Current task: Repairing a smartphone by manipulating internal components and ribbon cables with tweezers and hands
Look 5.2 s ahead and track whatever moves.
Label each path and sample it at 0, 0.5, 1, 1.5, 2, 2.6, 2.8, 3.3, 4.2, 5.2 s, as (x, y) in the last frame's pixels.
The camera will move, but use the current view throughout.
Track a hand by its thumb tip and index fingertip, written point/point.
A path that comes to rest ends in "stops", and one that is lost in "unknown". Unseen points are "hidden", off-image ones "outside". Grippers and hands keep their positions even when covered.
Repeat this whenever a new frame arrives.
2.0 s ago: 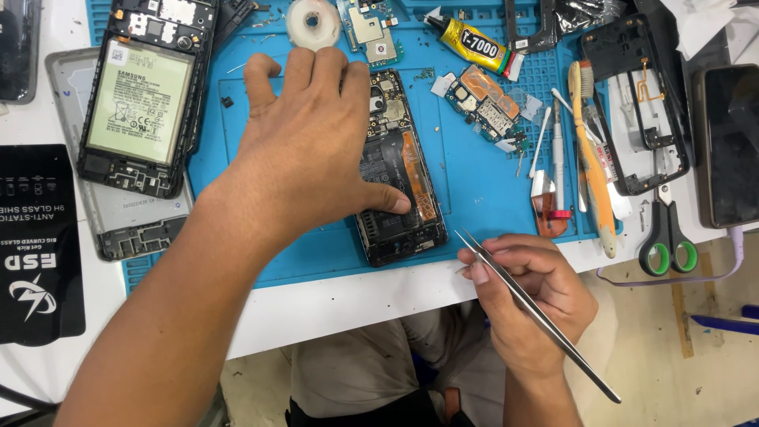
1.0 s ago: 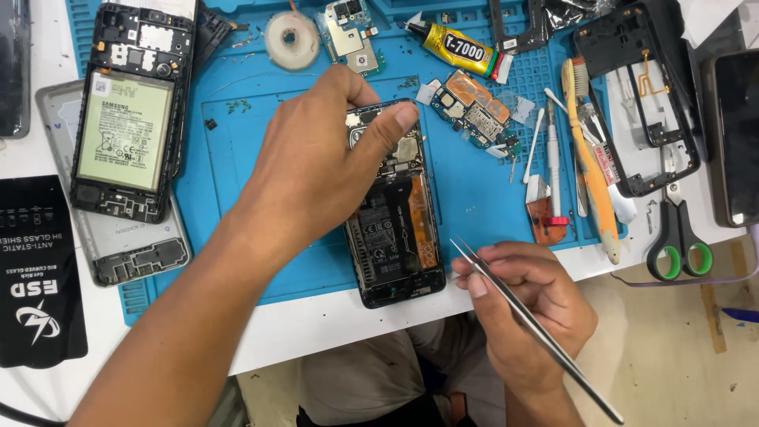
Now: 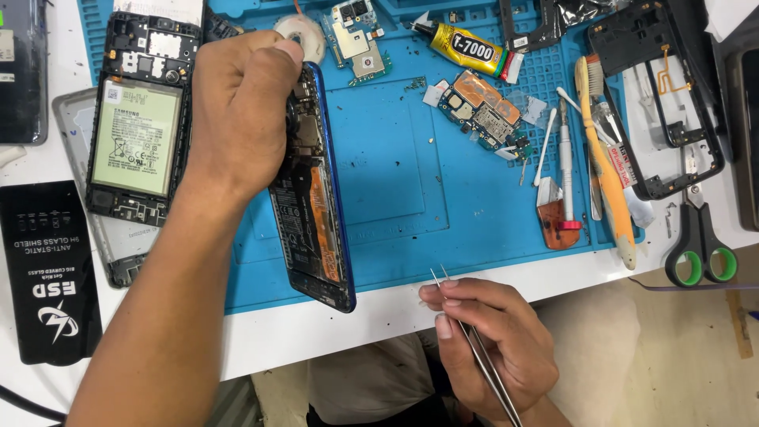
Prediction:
opened smartphone with black battery and orange ribbon cable: (308, 187) (305, 191) (347, 191) (366, 185) (390, 194) (407, 203) stops
metal tweezers: (482, 357) (486, 356) (494, 369) (484, 359) (529, 363) (567, 349) (566, 349) (573, 342) (558, 332) (557, 335)
left hand: (289, 46)/(250, 99) (282, 50)/(247, 101) (353, 61)/(318, 112) (373, 63)/(349, 92) (403, 111)/(360, 104) (399, 253)/(364, 108) (379, 276)/(367, 115) (382, 268)/(367, 112) (364, 160)/(360, 121) (361, 165)/(363, 115)
right hand: (446, 314)/(446, 305) (450, 315)/(453, 311) (418, 363)/(406, 291) (438, 371)/(385, 301) (508, 359)/(422, 297) (549, 354)/(458, 290) (550, 352)/(455, 295) (557, 351)/(457, 296) (539, 332)/(460, 285) (536, 336)/(460, 284)

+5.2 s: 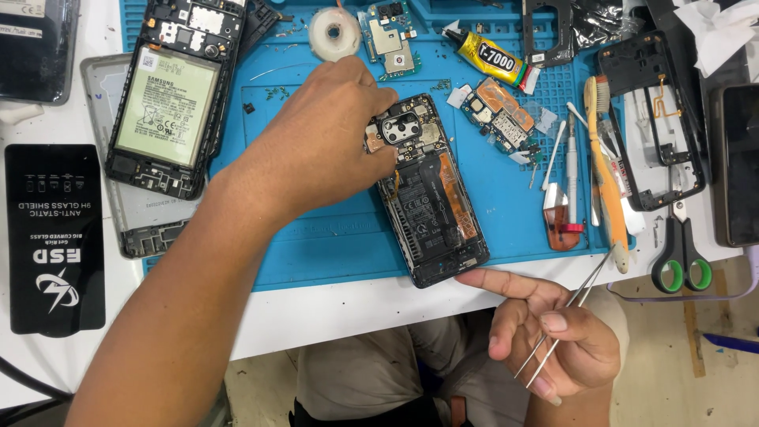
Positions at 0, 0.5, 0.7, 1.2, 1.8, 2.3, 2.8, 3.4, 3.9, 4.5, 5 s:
metal tweezers: (562, 321) (562, 320) (562, 321) (563, 321) (566, 320) (568, 314) (567, 306) (620, 318) (584, 329) (569, 325) (557, 321)
left hand: (390, 151)/(393, 106) (380, 152)/(382, 146) (375, 168)/(387, 165) (378, 169)/(385, 164) (372, 165)/(379, 127) (376, 177)/(351, 100) (383, 180)/(350, 123) (436, 199)/(387, 101) (457, 228)/(397, 103) (454, 233)/(405, 88) (450, 225)/(402, 76)
right hand: (545, 321)/(469, 275) (544, 323)/(467, 277) (544, 322)/(467, 277) (545, 323)/(469, 276) (543, 326)/(470, 278) (550, 317)/(472, 274) (548, 307)/(470, 271) (542, 282)/(550, 263) (514, 269)/(531, 281) (505, 266)/(517, 277) (497, 261)/(510, 269)

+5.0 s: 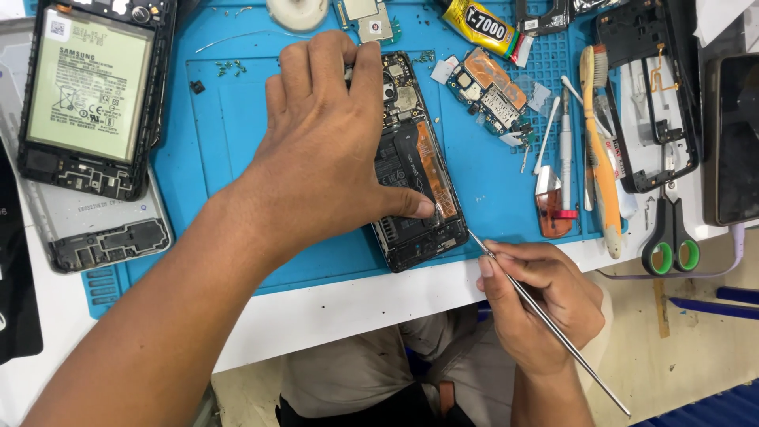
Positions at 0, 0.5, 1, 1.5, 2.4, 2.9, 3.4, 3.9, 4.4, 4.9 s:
metal tweezers: (549, 321) (554, 319) (552, 320) (543, 322) (536, 327) (519, 324) (537, 319) (533, 327) (529, 327) (522, 321)
right hand: (485, 257)/(499, 266) (487, 255)/(501, 260) (488, 255)/(503, 264) (483, 251)/(498, 270) (483, 251)/(495, 273) (473, 245)/(485, 264) (486, 244)/(499, 261) (477, 247)/(490, 267) (483, 249)/(495, 265) (473, 242)/(485, 260)

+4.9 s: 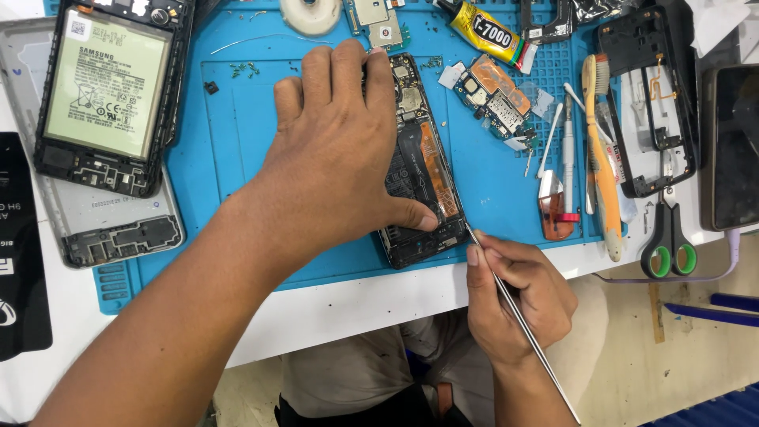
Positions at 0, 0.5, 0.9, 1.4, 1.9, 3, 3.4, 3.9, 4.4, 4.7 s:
metal tweezers: (523, 324) (529, 328) (532, 328) (528, 317) (535, 329) (542, 319) stops
left hand: (436, 228)/(378, 57) (436, 230)/(379, 60) (434, 231)/(379, 62) (436, 229)/(380, 61) (451, 227)/(430, 60) (471, 216)/(458, 233) (460, 216)/(453, 232) (502, 237)/(455, 229) (513, 263)/(477, 247) (507, 258)/(502, 253)
right hand: (476, 245)/(487, 263) (479, 252)/(490, 269) (480, 249)/(491, 265) (474, 242)/(486, 254) (484, 252)/(496, 269) (499, 250)/(510, 266) (496, 251)/(505, 263) (495, 251)/(505, 265) (489, 253)/(504, 260) (496, 251)/(510, 257)

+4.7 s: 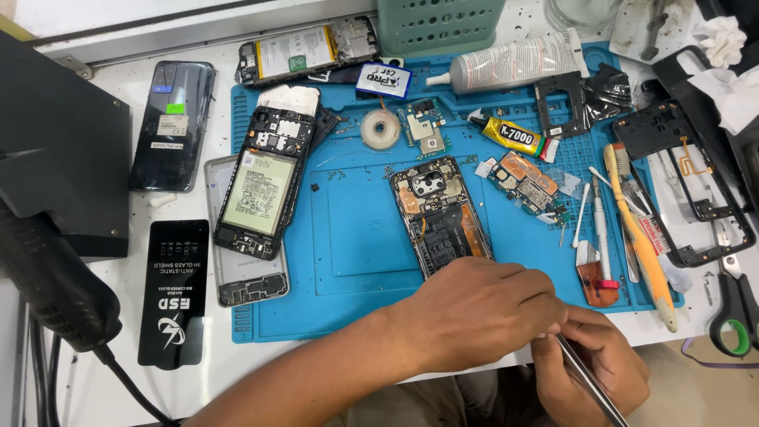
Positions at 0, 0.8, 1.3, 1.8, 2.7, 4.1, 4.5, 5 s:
metal tweezers: (591, 382) (641, 353) (637, 336) (633, 346) (620, 359) (601, 372) (602, 372) (588, 368)
left hand: (547, 320)/(543, 316) outside/(540, 423) outside outside outside (504, 279)/(469, 232) (487, 265)/(475, 234) (473, 264)/(473, 235)
right hand: (542, 316)/(557, 323) (599, 327)/(618, 312) (592, 289)/(617, 294) (580, 289)/(595, 293) (569, 311)/(586, 313) (552, 329)/(566, 341) (551, 329)/(563, 342) (544, 321)/(555, 337)

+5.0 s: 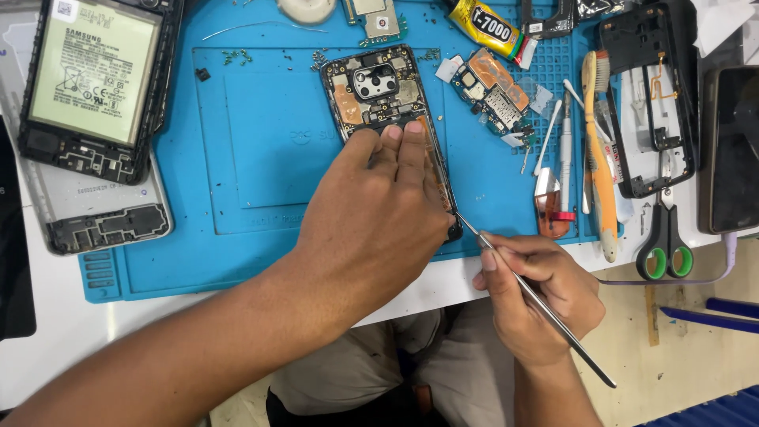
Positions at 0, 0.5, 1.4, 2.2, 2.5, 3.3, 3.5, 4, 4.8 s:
metal tweezers: (536, 300) (549, 304) (544, 302) (551, 299) (545, 303) (524, 307) (523, 304) (537, 307) (540, 300)
left hand: (420, 185)/(422, 147) (412, 187)/(421, 133) (447, 199)/(419, 149) (453, 212)/(423, 142) (447, 198)/(421, 148) (449, 200)/(423, 146) (425, 186)/(423, 143) (420, 190)/(423, 144) (417, 195)/(421, 145)
right hand: (493, 251)/(503, 269) (503, 257)/(518, 271) (495, 255)/(510, 262) (507, 251)/(517, 263) (497, 253)/(507, 265) (484, 250)/(496, 267) (485, 248)/(498, 269) (498, 256)/(509, 268) (498, 247)/(509, 261)

